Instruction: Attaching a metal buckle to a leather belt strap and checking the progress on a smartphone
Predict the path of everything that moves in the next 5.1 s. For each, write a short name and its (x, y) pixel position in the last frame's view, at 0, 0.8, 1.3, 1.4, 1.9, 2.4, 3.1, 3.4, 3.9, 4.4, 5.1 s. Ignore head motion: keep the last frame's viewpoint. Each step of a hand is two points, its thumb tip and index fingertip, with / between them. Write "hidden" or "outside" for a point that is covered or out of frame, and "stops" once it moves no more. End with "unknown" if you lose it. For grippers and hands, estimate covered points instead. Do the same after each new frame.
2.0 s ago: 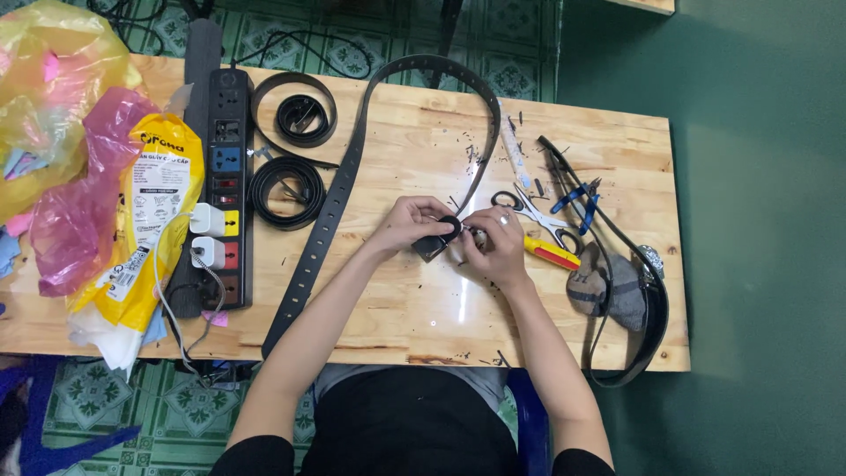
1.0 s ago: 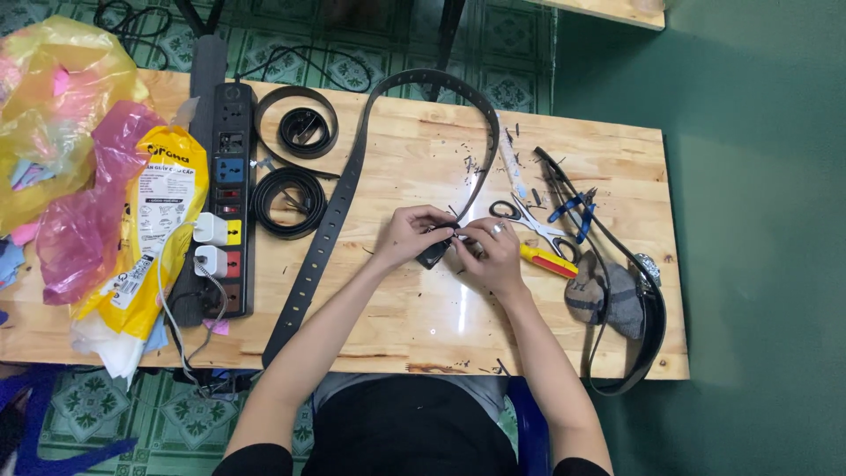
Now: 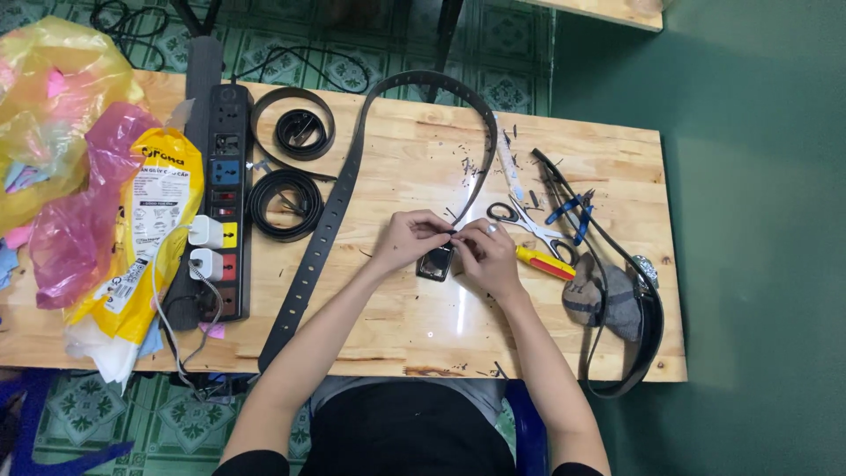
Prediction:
left hand: (451, 240)/(452, 225) (451, 239)/(455, 224) (449, 240)/(454, 226) (449, 240)/(453, 224) (450, 238)/(454, 223) (451, 237)/(453, 218) (448, 229)/(447, 208) (449, 225)/(451, 209) (447, 223)/(447, 212) (448, 224)/(452, 209) (450, 230)/(450, 211)
right hand: (451, 238)/(454, 238) (451, 236)/(452, 237) (451, 236)/(452, 235) (452, 234)/(453, 233) (453, 233)/(460, 226) (452, 232)/(457, 230) (467, 226)/(470, 225) (463, 228)/(469, 229) (439, 260)/(443, 261) (449, 243)/(450, 244) (459, 227)/(463, 226)

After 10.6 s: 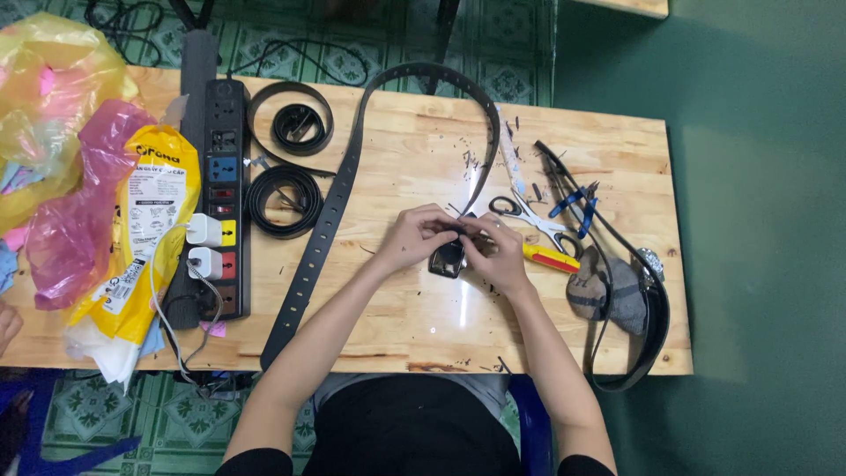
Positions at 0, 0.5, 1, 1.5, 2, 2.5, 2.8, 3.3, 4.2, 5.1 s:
dark metal belt buckle: (446, 262) (451, 251) (451, 249) (450, 251) (449, 251) (448, 252) (446, 259) (444, 265) (438, 238) (438, 239)
left hand: (459, 236)/(461, 223) (449, 226)/(448, 215) (450, 224)/(454, 206) (448, 220)/(451, 208) (454, 231)/(454, 210) (453, 232)/(456, 211) (452, 241)/(456, 225) (450, 242)/(454, 222) (457, 236)/(455, 208) (454, 237)/(452, 208)
right hand: (461, 237)/(458, 219) (463, 247)/(460, 238) (455, 232)/(466, 221) (452, 232)/(458, 226) (453, 231)/(458, 226) (454, 230)/(456, 228) (453, 240)/(454, 222) (454, 243)/(456, 232) (465, 228)/(469, 211) (461, 229)/(464, 211)

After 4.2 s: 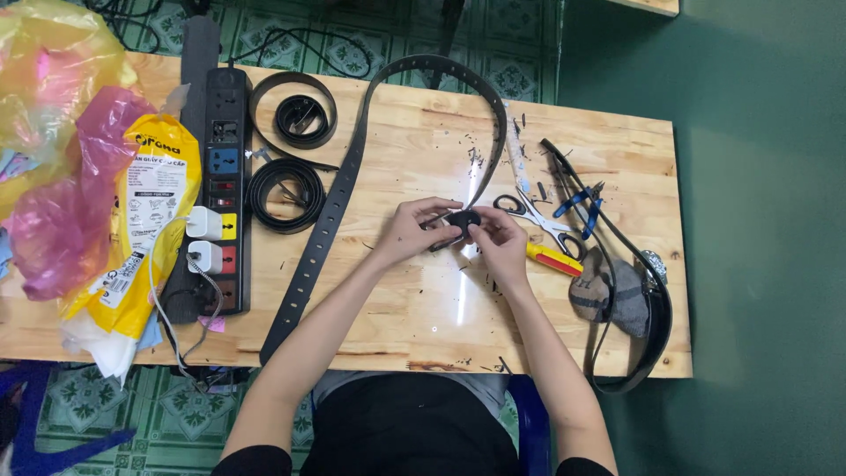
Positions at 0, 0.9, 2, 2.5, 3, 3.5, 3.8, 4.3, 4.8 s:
left hand: (460, 235)/(458, 206) (457, 236)/(455, 207) (466, 237)/(468, 213) (467, 238)/(467, 213) (467, 237)/(465, 213) (466, 236)/(464, 214) (462, 227)/(462, 214) (458, 223)/(454, 222) (454, 227)/(451, 225)
right hand: (468, 227)/(472, 209) (464, 227)/(468, 209) (464, 228)/(464, 221) stops

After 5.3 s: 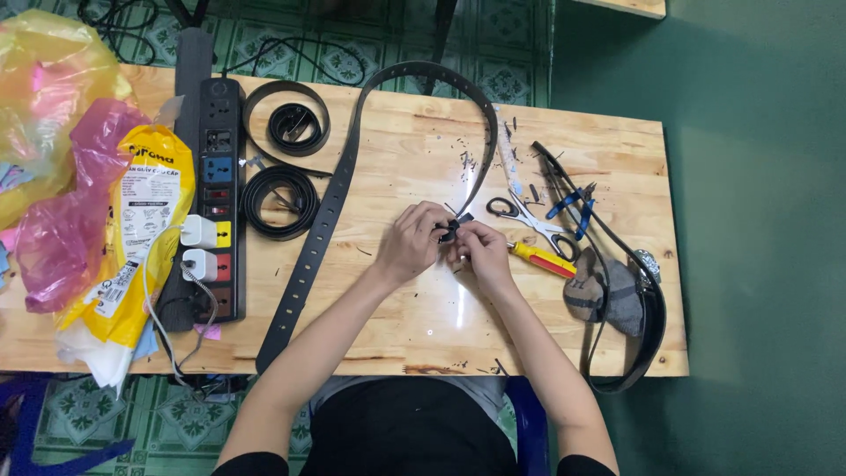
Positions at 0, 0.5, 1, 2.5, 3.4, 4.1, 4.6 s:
left hand: (447, 228)/(443, 228) (458, 236)/(458, 215) (446, 233)/(454, 223) (447, 225)/(447, 226) (450, 228)/(443, 230) (452, 226)/(453, 227) (447, 226)/(451, 227)

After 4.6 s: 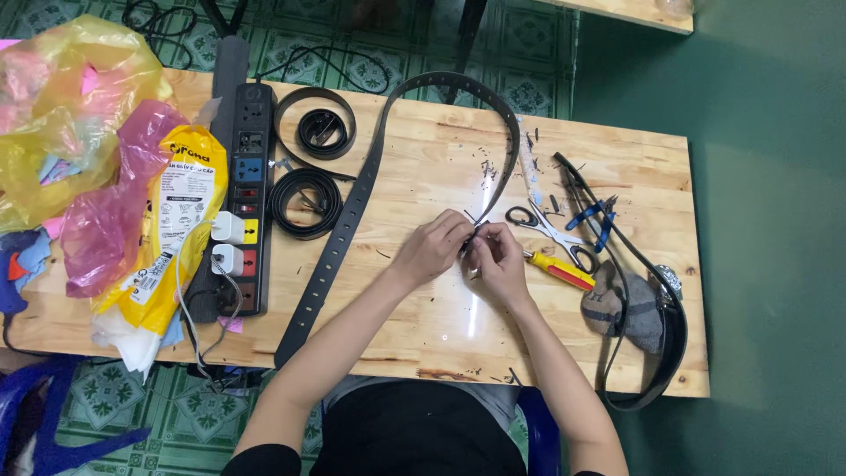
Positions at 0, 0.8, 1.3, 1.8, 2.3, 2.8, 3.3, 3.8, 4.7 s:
right hand: (477, 240)/(478, 235) (475, 241)/(477, 237) (470, 246)/(471, 244) (474, 251)/(478, 248) (471, 254)/(477, 250) (470, 246)/(474, 241) (476, 237)/(474, 231) (492, 231)/(488, 224) (480, 236)/(476, 228)

